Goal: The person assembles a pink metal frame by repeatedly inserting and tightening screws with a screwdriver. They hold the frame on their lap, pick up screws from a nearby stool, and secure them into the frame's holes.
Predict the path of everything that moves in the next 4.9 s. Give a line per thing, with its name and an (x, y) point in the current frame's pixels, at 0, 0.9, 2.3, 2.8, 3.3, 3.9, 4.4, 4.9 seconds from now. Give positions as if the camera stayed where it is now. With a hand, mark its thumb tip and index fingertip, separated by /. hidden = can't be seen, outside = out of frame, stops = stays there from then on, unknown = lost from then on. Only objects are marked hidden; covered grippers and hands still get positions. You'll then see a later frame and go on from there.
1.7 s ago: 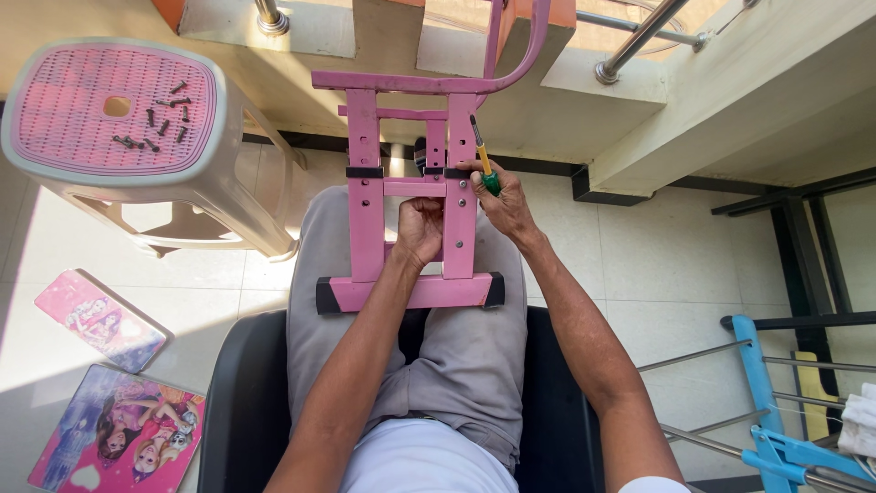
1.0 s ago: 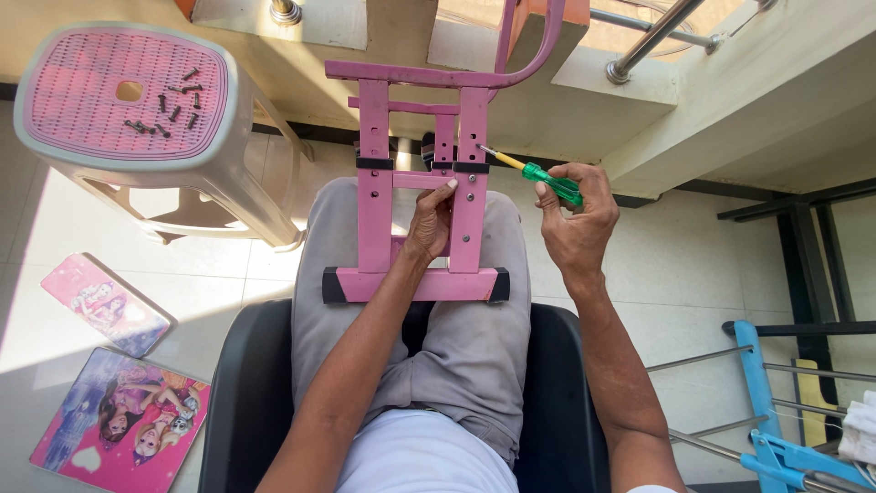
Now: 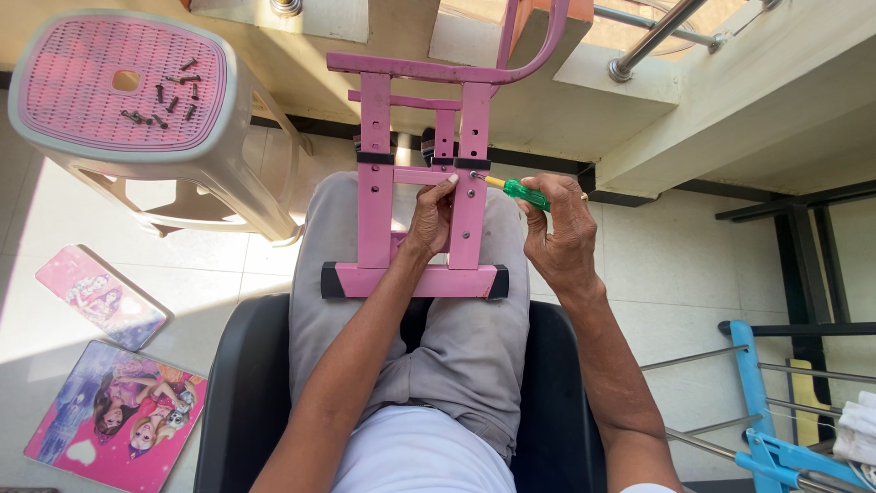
green and yellow screwdriver: (517, 189) (509, 191) (496, 187) (496, 191) (504, 184) (495, 184) stops
right hand: (515, 198)/(528, 183) (514, 204)/(515, 184) (487, 201)/(500, 158) (489, 206)/(501, 181) (504, 195)/(514, 155) (482, 198)/(498, 168) (497, 197)/(493, 162) (488, 190)/(488, 161)

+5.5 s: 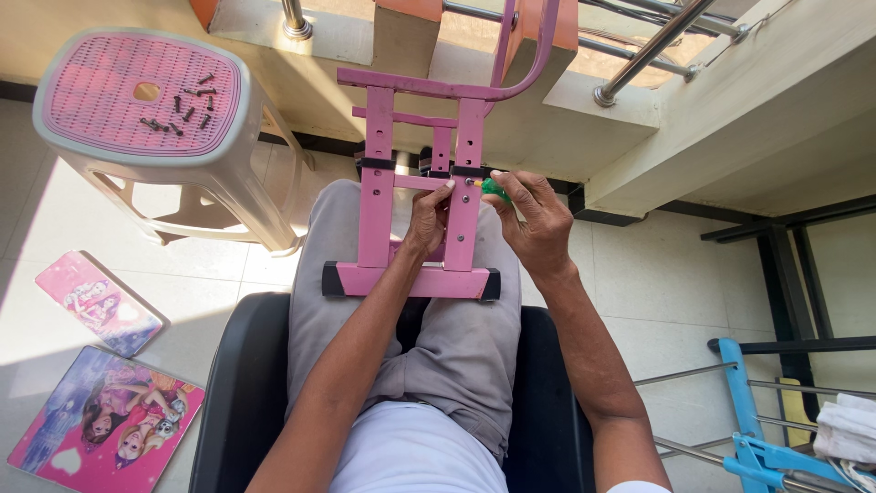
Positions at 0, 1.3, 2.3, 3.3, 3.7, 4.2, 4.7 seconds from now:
right hand: (484, 199)/(493, 174) (504, 200)/(507, 163) (498, 198)/(509, 175) (494, 193)/(491, 176) (490, 196)/(513, 169) (496, 197)/(489, 165) (488, 202)/(496, 176)

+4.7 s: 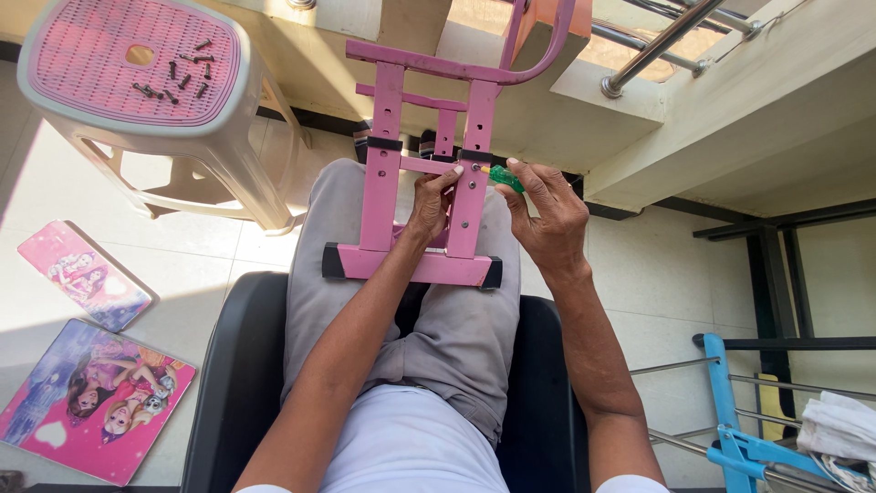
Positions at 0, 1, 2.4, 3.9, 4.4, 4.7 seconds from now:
right hand: (498, 189)/(510, 162) (507, 181)/(523, 164) (524, 178)/(518, 149) (503, 182)/(527, 167) (519, 183)/(511, 157) (504, 186)/(521, 164)

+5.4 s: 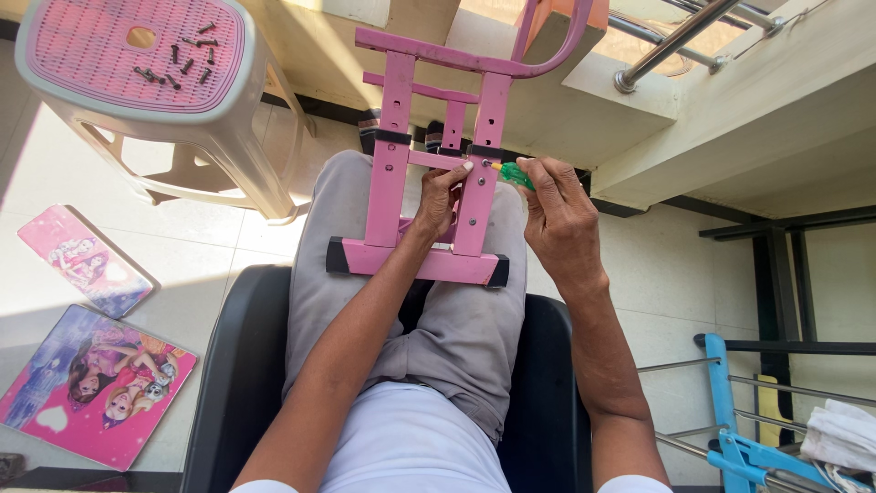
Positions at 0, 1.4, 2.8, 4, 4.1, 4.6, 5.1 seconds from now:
right hand: (517, 185)/(520, 161) (525, 171)/(542, 158) (513, 169)/(542, 179) (534, 185)/(542, 159) (533, 188)/(540, 163) (521, 168)/(547, 180) (542, 179)/(546, 164)

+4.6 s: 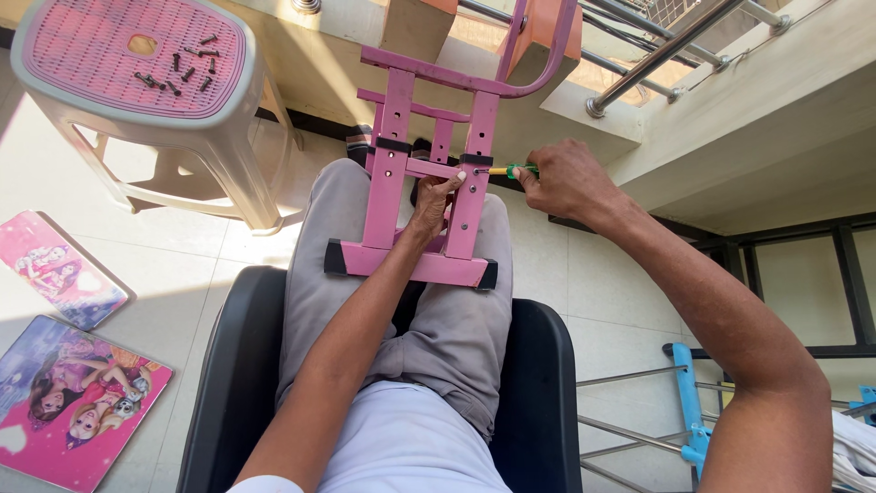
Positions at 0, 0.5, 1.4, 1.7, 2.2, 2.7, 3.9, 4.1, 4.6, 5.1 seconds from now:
green and yellow screwdriver: (512, 171) (512, 171) (518, 165) (508, 165) (506, 171) (515, 161) (512, 172) (503, 170) (507, 168) (493, 174)
right hand: (517, 173)/(540, 184) (536, 183)/(539, 169) (524, 170)/(544, 166) (538, 165)/(544, 160) (545, 181)/(551, 185) (522, 172)/(542, 164) (537, 175)/(553, 182) (531, 179)/(539, 187) (517, 171)/(537, 180) (522, 190)/(528, 191)

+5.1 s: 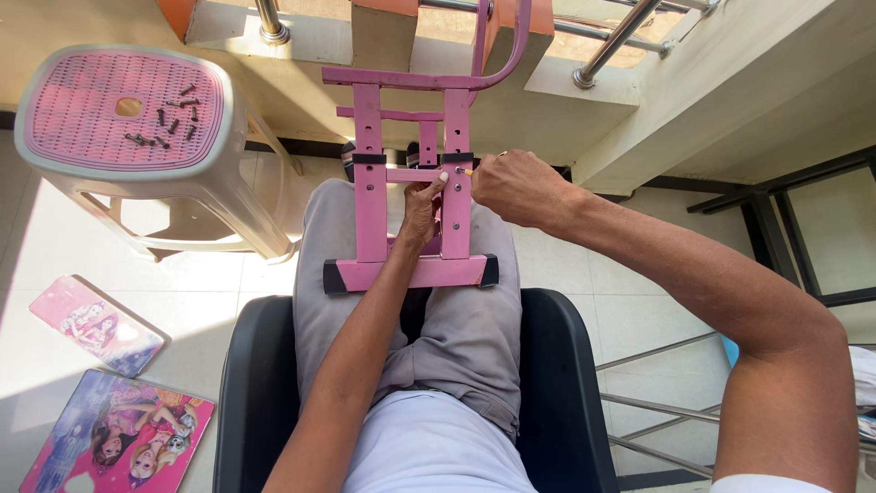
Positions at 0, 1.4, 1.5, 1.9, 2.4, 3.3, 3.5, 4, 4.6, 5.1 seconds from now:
green and yellow screwdriver: (469, 173) (471, 168) (475, 168) (486, 165) (500, 172) (495, 142) (492, 144) (508, 151) (496, 159) (488, 164)
left hand: (445, 174)/(446, 177) (447, 176)/(449, 178) (448, 176)/(450, 178) (448, 176)/(449, 178) (450, 177)/(452, 178) (437, 170)/(444, 157) (439, 170)/(445, 159) (431, 183)/(433, 173) (218, 96)/(227, 112) (134, 152)/(126, 130)
right hand: (501, 183)/(507, 183) (504, 180)/(504, 185) (504, 178)/(509, 184) (507, 170)/(520, 175) (508, 178)/(529, 186) (476, 157)/(471, 160) (473, 161)/(471, 163) (492, 160)/(489, 173) (477, 169)/(481, 179) (470, 175)/(475, 184)

